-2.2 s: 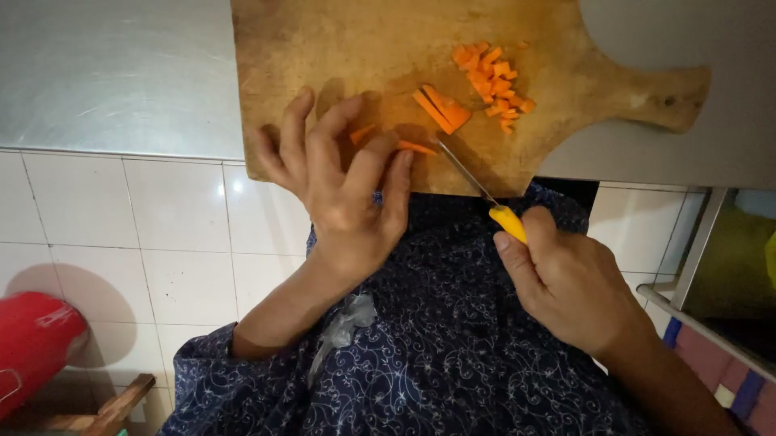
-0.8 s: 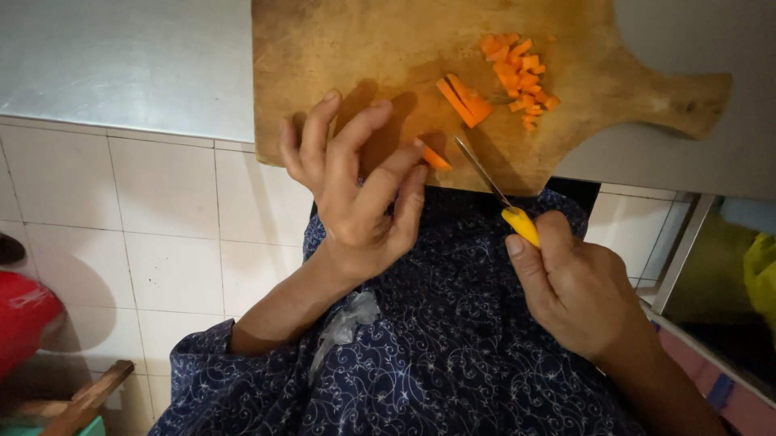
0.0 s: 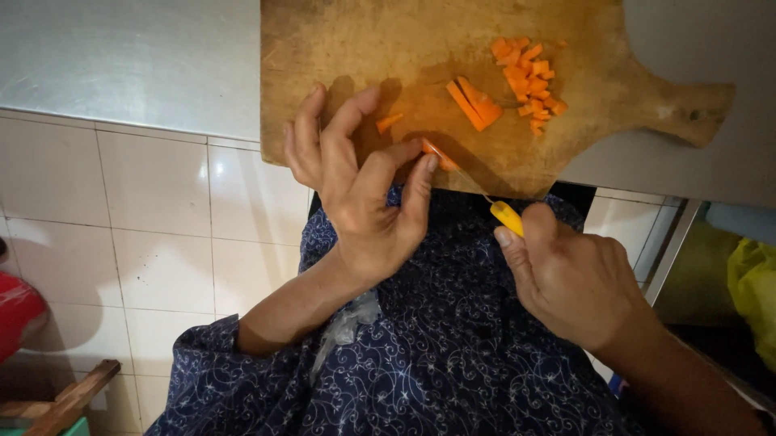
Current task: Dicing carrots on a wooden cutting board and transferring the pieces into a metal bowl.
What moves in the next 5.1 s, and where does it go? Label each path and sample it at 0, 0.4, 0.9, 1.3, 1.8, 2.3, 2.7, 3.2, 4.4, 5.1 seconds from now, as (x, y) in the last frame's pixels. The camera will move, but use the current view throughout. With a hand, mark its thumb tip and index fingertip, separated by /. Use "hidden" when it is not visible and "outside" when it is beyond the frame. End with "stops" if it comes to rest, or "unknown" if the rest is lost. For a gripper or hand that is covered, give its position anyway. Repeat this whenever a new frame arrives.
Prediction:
yellow-handled knife: (487, 199) (488, 198) (488, 199) (482, 197) (503, 209) (522, 204) (492, 187) (483, 189) (476, 179) (464, 183)
thin carrot stick: (439, 155) (443, 151) (448, 148) (451, 146) (451, 151) (422, 143) (420, 136) (420, 134) (414, 132) (412, 136)
short carrot sliver: (389, 122) (389, 122) (389, 122) (389, 122) (389, 122) (389, 122) (408, 125) (410, 126) hidden hidden
left hand: (432, 149)/(418, 152) (436, 144)/(425, 150) (437, 145)/(429, 152) (439, 149)/(426, 164) (439, 142)/(443, 112) (438, 159)/(413, 139) (419, 140)/(405, 133) (421, 144)/(396, 144) (412, 136)/(402, 145) (408, 134)/(400, 159)
right hand: (502, 244)/(533, 244) (501, 243)/(533, 244) (501, 244)/(538, 236) (487, 235)/(528, 230) (510, 246)/(542, 255) (530, 252)/(551, 247) (498, 232)/(519, 228) (488, 235)/(515, 238) (483, 223)/(515, 224) (468, 228)/(499, 227)

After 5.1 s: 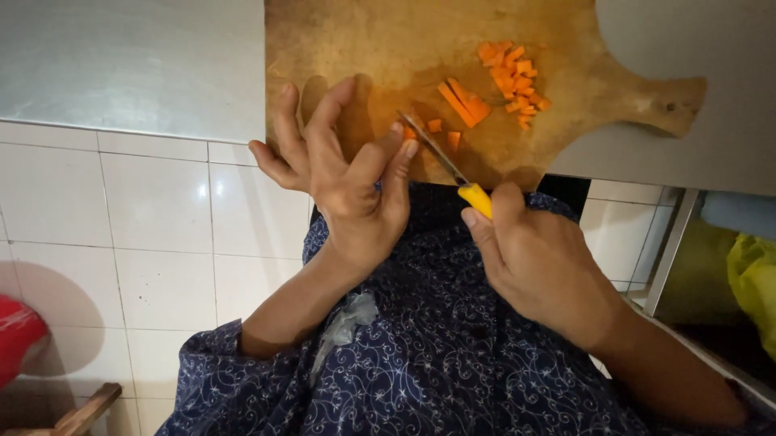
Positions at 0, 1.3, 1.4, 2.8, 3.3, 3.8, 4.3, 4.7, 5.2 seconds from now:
yellow-handled knife: (461, 180) (562, 162) (561, 163) (443, 195) (497, 176) (491, 187) (481, 189) (509, 178) (496, 183)
long tapered carrot stick: (456, 104) (457, 88) (450, 85) outside (383, 54) stops
flat carrot wedge: (473, 103) (467, 70) (465, 69) hidden (439, 128) (440, 126) (436, 125) (450, 128) (452, 124)
left hand: (407, 132)/(399, 157) (442, 88)/(438, 81) (449, 92)/(446, 72) (426, 3)/(425, 11) (422, 147)/(401, 143) (447, 144)/(435, 135) (446, 138)/(433, 137) (421, 125)/(447, 91) (439, 129)/(421, 149)
right hand: (466, 222)/(496, 221) (561, 208)/(580, 225) (561, 208)/(579, 224) (458, 233)/(477, 235) (503, 217)/(524, 220) (497, 228)/(520, 230) (486, 233)/(508, 233) (514, 223)/(539, 228) (501, 226)/(526, 227)

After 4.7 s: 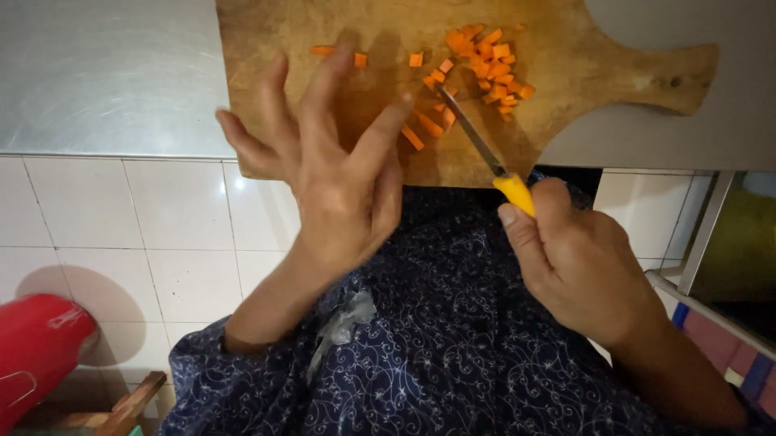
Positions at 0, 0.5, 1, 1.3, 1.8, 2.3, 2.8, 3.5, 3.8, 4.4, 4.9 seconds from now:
yellow-handled knife: (498, 172) (486, 178) (476, 183) (477, 182) (476, 163) (459, 169) (463, 187) (456, 184) (452, 184) stops
long tapered carrot stick: (339, 55) (339, 55) (339, 55) (339, 55) (339, 55) (339, 55) (339, 55) (339, 55) (339, 55) (339, 55) (351, 69)
flat carrot wedge: (420, 130) (422, 125) (418, 127) (419, 126) (415, 129) (411, 123) (411, 135) (396, 137) hidden hidden hidden
left hand: (389, 128)/(412, 90) (411, 130)/(393, 153) (409, 139)/(395, 152) (406, 142)/(397, 147) (403, 141)/(393, 153) (408, 140)/(399, 145) (398, 142)/(389, 154) (392, 147)/(383, 155) (392, 143)/(377, 156) (391, 146)/(381, 157) (341, 82)/(331, 79)
right hand: (505, 221)/(533, 223) (491, 224)/(519, 223) (486, 230)/(514, 231) (483, 227)/(513, 228) (479, 206)/(512, 208) (464, 207)/(499, 204) (466, 231)/(500, 231) (460, 228)/(494, 226) (460, 224)/(491, 222) (454, 220)/(486, 222) (460, 221)/(480, 210)

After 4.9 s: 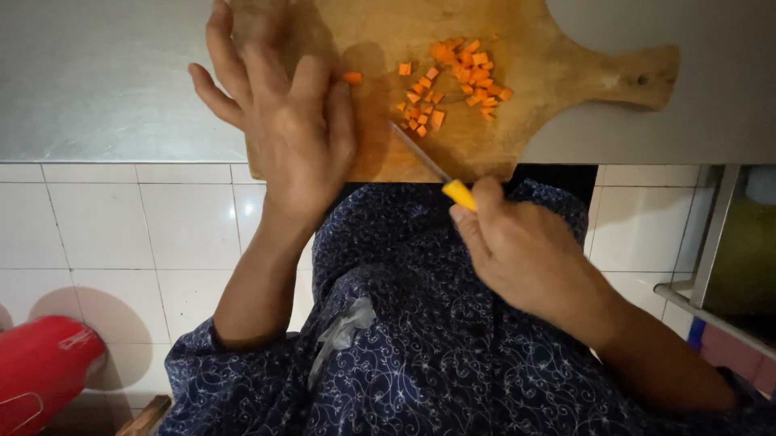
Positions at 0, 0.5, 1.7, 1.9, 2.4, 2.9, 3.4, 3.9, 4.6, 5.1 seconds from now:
yellow-handled knife: (444, 178) (481, 160) (428, 212) (421, 207) (457, 165) (463, 186) (454, 188) (450, 179) (435, 190) (425, 190)
long tapered carrot stick: (347, 78) (372, 128) (390, 126) (386, 107) (311, 77) (371, 140) (369, 141) (365, 141) (362, 147) (358, 147)
left hand: (339, 90)/(330, 87) (366, 134)/(358, 130) (383, 123)/(363, 113) (377, 107)/(363, 118) (311, 77)/(291, 103) (365, 155)/(355, 164) (361, 153)/(360, 156) (352, 155)/(351, 170) (352, 152)/(353, 167) (350, 148)/(353, 167)
right hand: (452, 217)/(471, 209) (495, 216)/(493, 138) (452, 260)/(432, 194) (440, 251)/(435, 203) (465, 218)/(478, 218) (481, 233)/(497, 226) (469, 234)/(491, 229) (464, 224)/(490, 221) (446, 232)/(476, 226) (436, 231)/(463, 223)

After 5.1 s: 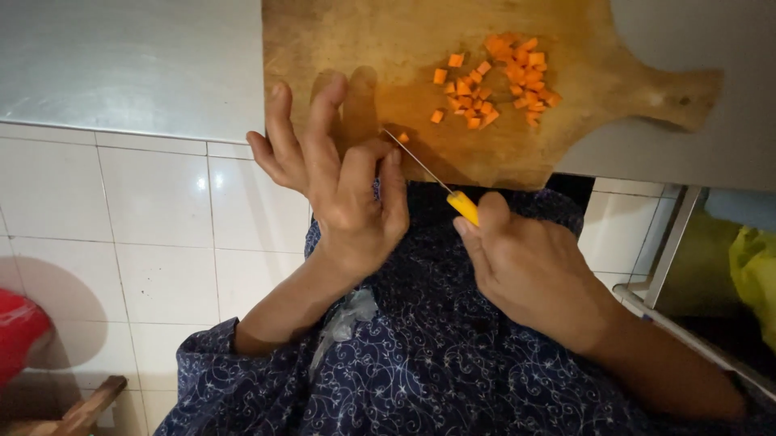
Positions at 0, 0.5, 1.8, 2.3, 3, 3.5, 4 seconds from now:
yellow-handled knife: (449, 190) (491, 166) hidden hidden hidden hidden hidden
pile of diced carrot: (501, 80) (501, 80) (501, 80) (464, 82) (453, 92) (446, 195) hidden
left hand: (389, 142)/(387, 163) (416, 116)/(397, 140) (431, 192)/(457, 213) (467, 170)/(516, 186) (452, 174)/(510, 181) (448, 170)/(489, 167) (443, 172)/(489, 174)
right hand: (457, 234)/(484, 227) (522, 217)/(543, 192) unknown

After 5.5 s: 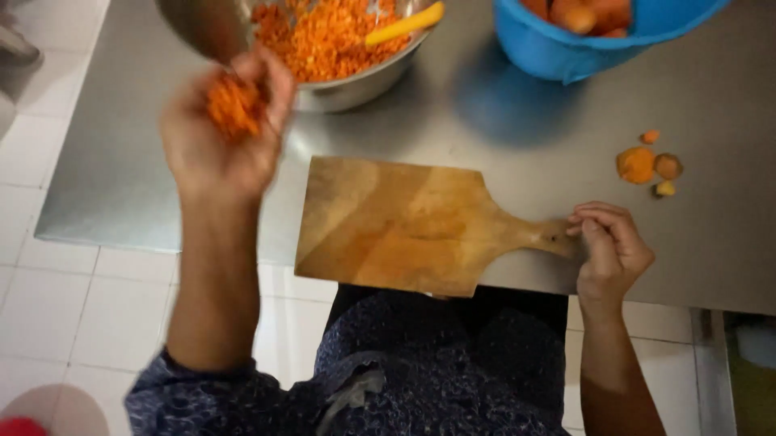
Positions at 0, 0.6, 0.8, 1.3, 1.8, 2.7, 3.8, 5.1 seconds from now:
yellow-handled knife: (370, 40) (370, 40) (370, 40) (397, 38) (450, 97) (682, 64) (671, 62) (650, 79)
thick carrot chunk: (610, 12) (610, 12) (610, 12) (610, 12) (610, 12) (610, 12) (707, 6) (398, 204)
left hand: (228, 76)/(240, 71) (383, 50)/(389, 49) (378, 33)/(387, 22) (453, 44)/(460, 33) outside outside outside/(687, 2) (587, 51)/(591, 31)
right hand: (591, 221)/(579, 217) (589, 215)/(576, 213) (587, 215)/(580, 208) (440, 97)/(445, 82) (521, 136)/(532, 133) (677, 93)/(685, 94) (676, 92)/(679, 97) (638, 98)/(640, 106)

